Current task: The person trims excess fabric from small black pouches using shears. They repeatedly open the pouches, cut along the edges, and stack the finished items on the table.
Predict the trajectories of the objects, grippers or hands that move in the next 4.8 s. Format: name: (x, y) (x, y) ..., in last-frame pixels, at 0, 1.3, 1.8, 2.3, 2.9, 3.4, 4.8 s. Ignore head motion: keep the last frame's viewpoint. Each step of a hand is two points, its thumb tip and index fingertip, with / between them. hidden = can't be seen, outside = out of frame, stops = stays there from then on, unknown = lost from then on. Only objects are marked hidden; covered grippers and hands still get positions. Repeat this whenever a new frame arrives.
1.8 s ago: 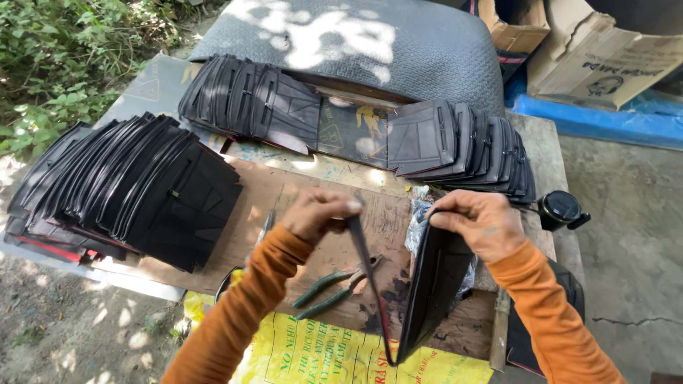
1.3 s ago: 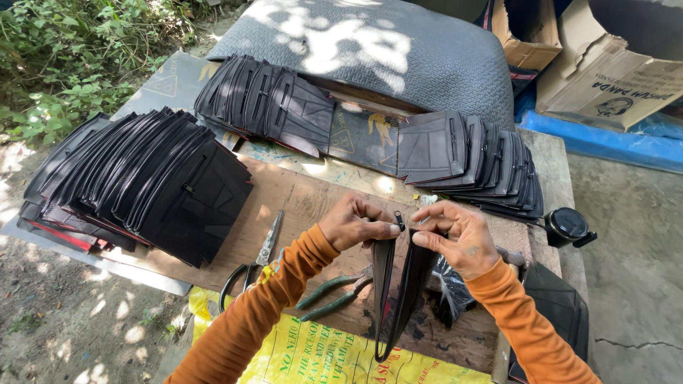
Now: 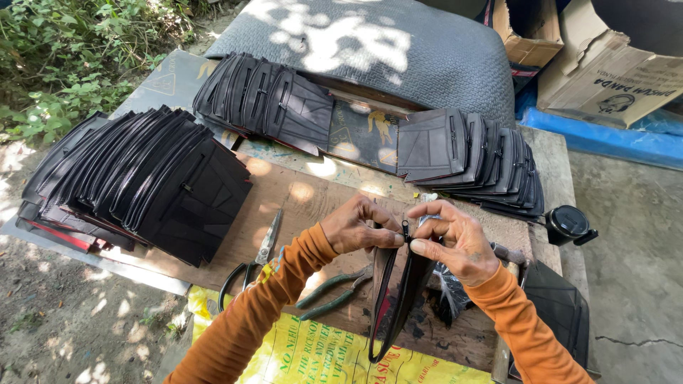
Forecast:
black zippered pouch with red lining: (398, 293) (397, 292) (402, 293) (406, 293) (410, 287) (414, 289) (390, 229)
left hand: (400, 241)/(402, 240) (401, 238)/(406, 237) (405, 231)/(408, 230) (403, 230)/(406, 232) (404, 227)/(411, 226) (417, 228)/(417, 230) (388, 154)/(381, 166)
right hand: (417, 247)/(414, 219) (418, 244)/(414, 229) (417, 232)/(416, 229) (419, 231)/(421, 228) (412, 250)/(425, 229) (431, 242)/(433, 230) (403, 251)/(406, 249)

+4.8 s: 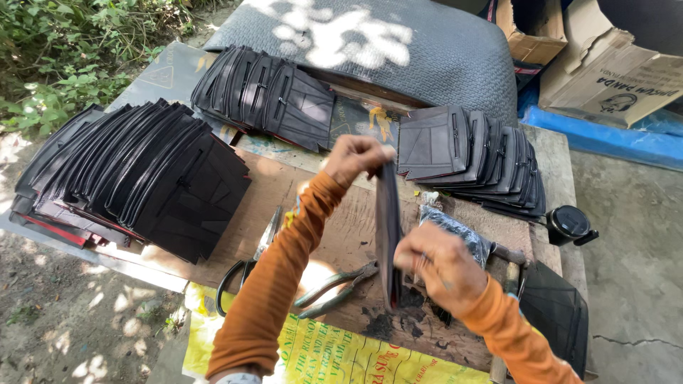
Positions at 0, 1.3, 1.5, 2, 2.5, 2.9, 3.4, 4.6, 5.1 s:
black zippered pouch with red lining: (390, 229) (389, 262) (388, 269) (400, 289) (407, 300) (406, 306) (406, 301) stops
left hand: (389, 153)/(382, 165) (373, 229)/(383, 234) (391, 239)/(396, 242) (408, 251)/(407, 258) (411, 266)/(405, 274) (400, 272)/(401, 277) (408, 275)/(409, 272) (412, 270)/(410, 268) (414, 271)/(408, 269)
right hand: (403, 252)/(406, 250) (408, 258)/(416, 233) (405, 265)/(415, 233) (435, 263)/(427, 249) (425, 279)/(427, 278) (417, 299)/(420, 293) (427, 262)/(421, 257) (425, 256)/(424, 258) (422, 249)/(423, 251)

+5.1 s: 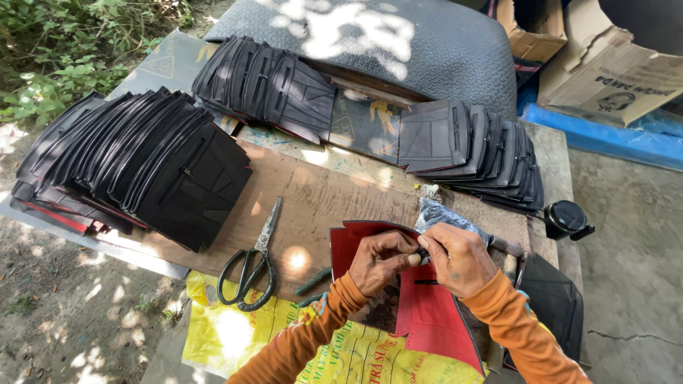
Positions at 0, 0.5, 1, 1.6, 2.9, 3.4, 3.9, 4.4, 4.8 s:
black zippered pouch with red lining: (411, 288) (414, 286) (403, 272) (401, 268) (395, 255) (395, 261) (394, 261) (393, 264) (394, 268)
left hand: (416, 260)/(410, 258) (422, 255)/(418, 254) (424, 233)/(418, 230) (421, 233)/(423, 228) (367, 243)/(373, 228) (357, 251)/(370, 233) (354, 252)/(369, 235) (356, 257)/(371, 239) (357, 259)/(372, 244)
right hand: (424, 238)/(425, 240) (434, 232)/(435, 235) (440, 243)/(433, 224) (433, 237)/(430, 222) (424, 235)/(427, 227) (426, 245)/(428, 234) (426, 245)/(428, 236) (424, 247)/(425, 239) (424, 249)/(424, 241)

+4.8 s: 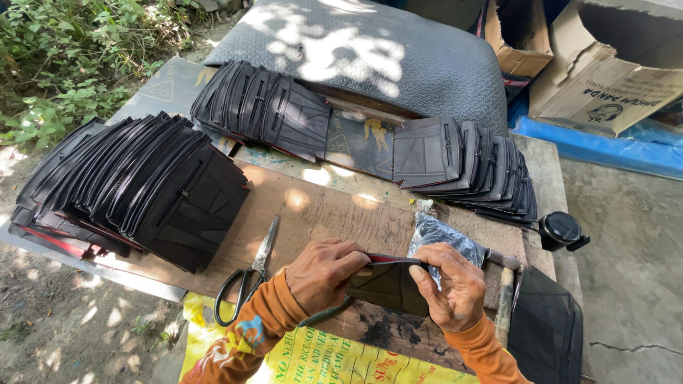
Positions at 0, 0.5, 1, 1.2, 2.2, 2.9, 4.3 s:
black zippered pouch with red lining: (388, 287) (393, 292) (396, 300) (394, 303) (407, 299) (482, 205) (459, 194)
green-handled pliers: (326, 313) (326, 313) (326, 313) (326, 313) (326, 313) (362, 284) (399, 318)
left hand: (352, 279)/(366, 264) (386, 275)/(382, 266) (387, 282)/(375, 275) (389, 282)/(375, 269) unknown
right hand: (417, 267)/(417, 259) (413, 270)/(415, 262) (412, 278)/(410, 272) (412, 280)/(410, 274) (439, 335)/(434, 312) (473, 257)/(482, 219) (460, 256)/(450, 254)

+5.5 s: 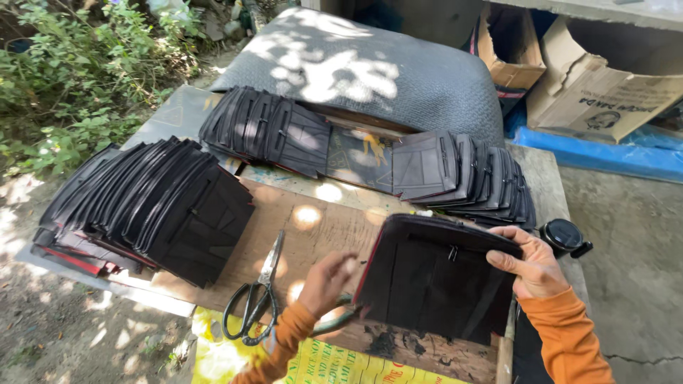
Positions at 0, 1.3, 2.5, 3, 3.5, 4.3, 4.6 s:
black zippered pouch with red lining: (438, 277) (373, 264) (211, 214) (219, 212) (265, 219) (420, 331) (411, 328)
left hand: (355, 274)/(361, 257) (331, 221)/(338, 226) (200, 249)/(181, 225) (210, 242)/(188, 216) (238, 225)/(225, 234) (394, 300)/(396, 297) (386, 295)/(386, 297)
right hand: (491, 256)/(491, 232) (425, 252)/(422, 240) (453, 262)/(459, 252) (427, 300)/(431, 285) (406, 311)/(406, 288) (481, 305)/(459, 280) (436, 286)/(424, 270)

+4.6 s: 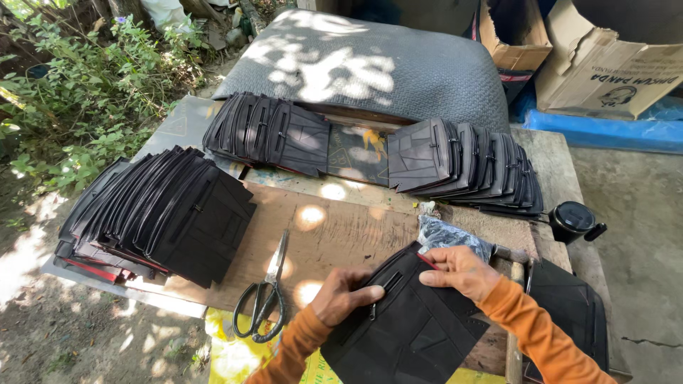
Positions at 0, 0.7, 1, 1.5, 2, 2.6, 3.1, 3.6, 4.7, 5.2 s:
black zippered pouch with red lining: (403, 322) (450, 327) (464, 332) (463, 325) (463, 329) (462, 330) (463, 332) (465, 327) (440, 227) (521, 210)
black-handled shears: (270, 281) (273, 291) (301, 286) (346, 287) (348, 287) (350, 289) (349, 290) (327, 280) (364, 217) (347, 275)
left hand: (376, 291)/(378, 293) (266, 323)/(256, 309) (287, 312)/(290, 291) (299, 309)/(324, 268) (305, 301)/(326, 268) (312, 303)/(329, 274) (314, 302)/(329, 277) (335, 307)/(330, 299) (400, 243)/(379, 234) (334, 302)/(332, 267)
right hand: (426, 279)/(415, 263) (452, 266)/(438, 262) (450, 275)/(435, 273) (451, 276)/(436, 274) (445, 282)/(433, 280) (448, 284)/(434, 279) (448, 289)/(434, 285) (451, 281)/(436, 274) (457, 270)/(437, 255) (483, 256)/(478, 246)

